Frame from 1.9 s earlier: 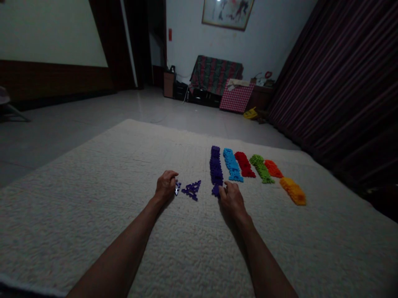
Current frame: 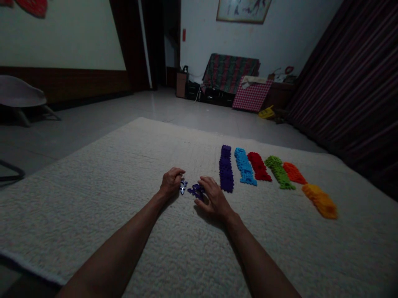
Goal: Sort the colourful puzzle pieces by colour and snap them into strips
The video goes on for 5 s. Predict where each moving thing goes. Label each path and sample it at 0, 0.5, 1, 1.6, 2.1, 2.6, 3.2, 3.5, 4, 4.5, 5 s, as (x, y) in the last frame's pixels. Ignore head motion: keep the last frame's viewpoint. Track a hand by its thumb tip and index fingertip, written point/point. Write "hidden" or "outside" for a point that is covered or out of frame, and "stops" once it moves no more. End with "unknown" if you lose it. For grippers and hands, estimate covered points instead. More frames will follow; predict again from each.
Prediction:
purple triangular puzzle piece: (183, 187) (183, 187) (189, 185) (191, 182) (190, 181) (193, 182) (196, 183) stops
left hand: (179, 175)/(186, 174) (180, 181)/(184, 179) (186, 183)/(187, 183) (189, 183)/(193, 181) (186, 181)/(190, 178) (190, 181)/(192, 179) (194, 183)/(196, 182) (193, 183)/(195, 182) (193, 182)/(196, 181) stops
right hand: (197, 200)/(197, 183) (200, 197)/(197, 186) (199, 195)/(198, 184) (205, 187)/(200, 189) (201, 186)/(196, 183) (204, 184)/(198, 180) (202, 185)/(198, 180) (201, 187)/(198, 179) (199, 189)/(198, 179) (200, 189)/(196, 179) (202, 186)/(196, 181)

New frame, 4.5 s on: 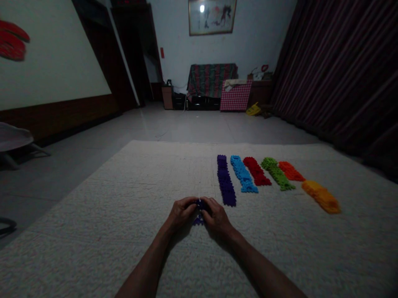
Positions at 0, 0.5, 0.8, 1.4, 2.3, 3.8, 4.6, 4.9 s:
purple triangular puzzle piece: (198, 204) (199, 205) (199, 205) (202, 201) (203, 201) (197, 195) stops
purple triangular puzzle piece: (201, 205) (202, 208) (203, 207) (205, 202) (206, 205) (228, 203) (228, 205) (225, 204)
left hand: (196, 205)/(201, 201) (196, 206)/(200, 201) (197, 206)/(202, 202) (201, 202)/(203, 200) (199, 200)/(203, 199) (192, 195)/(193, 192) stops
right hand: (203, 210)/(197, 200) (205, 207)/(197, 203) (205, 206)/(197, 202) (206, 206)/(202, 196) (206, 204)/(205, 197) (234, 201)/(232, 200) (235, 204)/(232, 200) (230, 210)/(223, 201)

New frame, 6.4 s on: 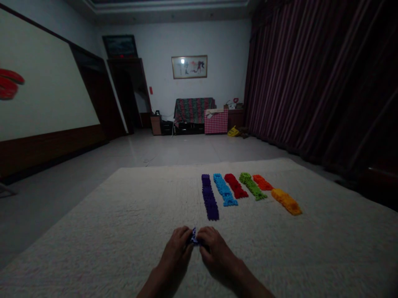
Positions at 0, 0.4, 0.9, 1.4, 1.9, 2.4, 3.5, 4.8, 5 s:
purple triangular puzzle piece: (193, 236) (196, 226) (198, 230) (190, 223) (186, 226) (186, 225) (186, 226) (191, 221) (196, 225)
purple triangular puzzle piece: hidden hidden hidden (205, 235) (204, 237) (212, 237) (206, 237) (217, 218) (217, 218)
left hand: (189, 244)/(193, 231) (190, 235)/(195, 223) (192, 233)/(199, 228) (187, 230)/(190, 222) (180, 210)/(182, 209) (179, 210)/(181, 209) (180, 210)/(181, 209) (188, 225)/(189, 222) (192, 227)/(193, 225)
right hand: (206, 249)/(197, 244) (208, 252)/(198, 233) (212, 252)/(199, 234) (205, 242)/(201, 229) (215, 247)/(199, 228) (213, 244)/(209, 232) (212, 239)/(203, 227) (204, 234)/(197, 225) (203, 235)/(196, 221)

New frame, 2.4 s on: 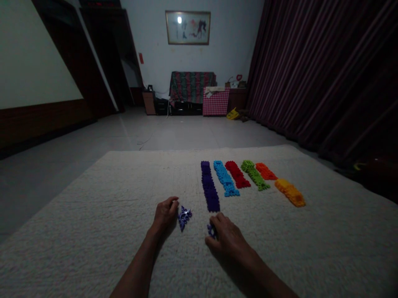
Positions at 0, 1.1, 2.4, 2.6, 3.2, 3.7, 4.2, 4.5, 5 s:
purple triangular puzzle piece: (185, 217) (184, 217) (190, 214) (195, 218) (200, 218) (198, 216) (196, 218) (199, 221) (188, 210)
purple triangular puzzle piece: (212, 231) (206, 232) (219, 211) stops
purple triangular puzzle piece: hidden hidden hidden hidden hidden (201, 228) (201, 229) (203, 231) (207, 221)
left hand: (177, 202)/(179, 200) (177, 202)/(179, 200) (187, 219)/(188, 215) (191, 221)/(192, 218) (197, 219)/(201, 216) (195, 213)/(199, 207) (199, 218)/(204, 212) (198, 220)/(205, 212) (188, 209)/(189, 200)
right hand: (213, 239)/(209, 226) (212, 233)/(203, 222) (205, 229)/(196, 220) (203, 229)/(195, 214) (203, 225)/(199, 211) (208, 220)/(201, 211) (205, 221)/(200, 215) (205, 221)/(201, 217) (211, 226)/(202, 218)

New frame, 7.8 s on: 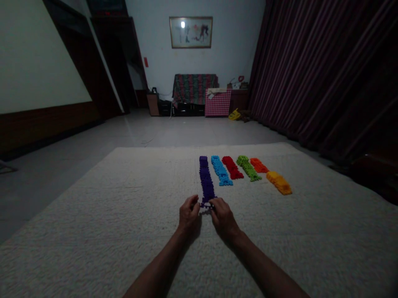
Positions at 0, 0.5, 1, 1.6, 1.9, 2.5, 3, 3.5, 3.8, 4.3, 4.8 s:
left hand: (201, 205)/(200, 197) (198, 203)/(197, 197) (196, 200)/(197, 195) (204, 175)/(205, 170) (205, 177)/(205, 171) (206, 178)/(205, 172) (210, 194)/(207, 180) (207, 198)/(207, 179) (206, 198)/(208, 181) (209, 202)/(210, 182) (212, 202)/(213, 183)
right hand: (214, 209)/(207, 203) (216, 206)/(212, 194) (212, 208)/(214, 190) (208, 205)/(211, 185) (207, 205)/(211, 186) (207, 204)/(211, 183) stops

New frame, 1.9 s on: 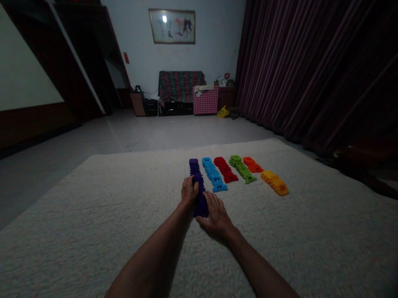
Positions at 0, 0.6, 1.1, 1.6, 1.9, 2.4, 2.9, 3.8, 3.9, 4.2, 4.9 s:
left hand: (196, 183)/(195, 176) (197, 185)/(195, 178) (203, 205)/(199, 187) (200, 209)/(199, 187) (199, 209)/(200, 188) (202, 215)/(202, 190) (206, 214)/(205, 191) (208, 210)/(204, 191) (207, 208)/(205, 191) (204, 204)/(203, 192) (206, 213)/(202, 189)

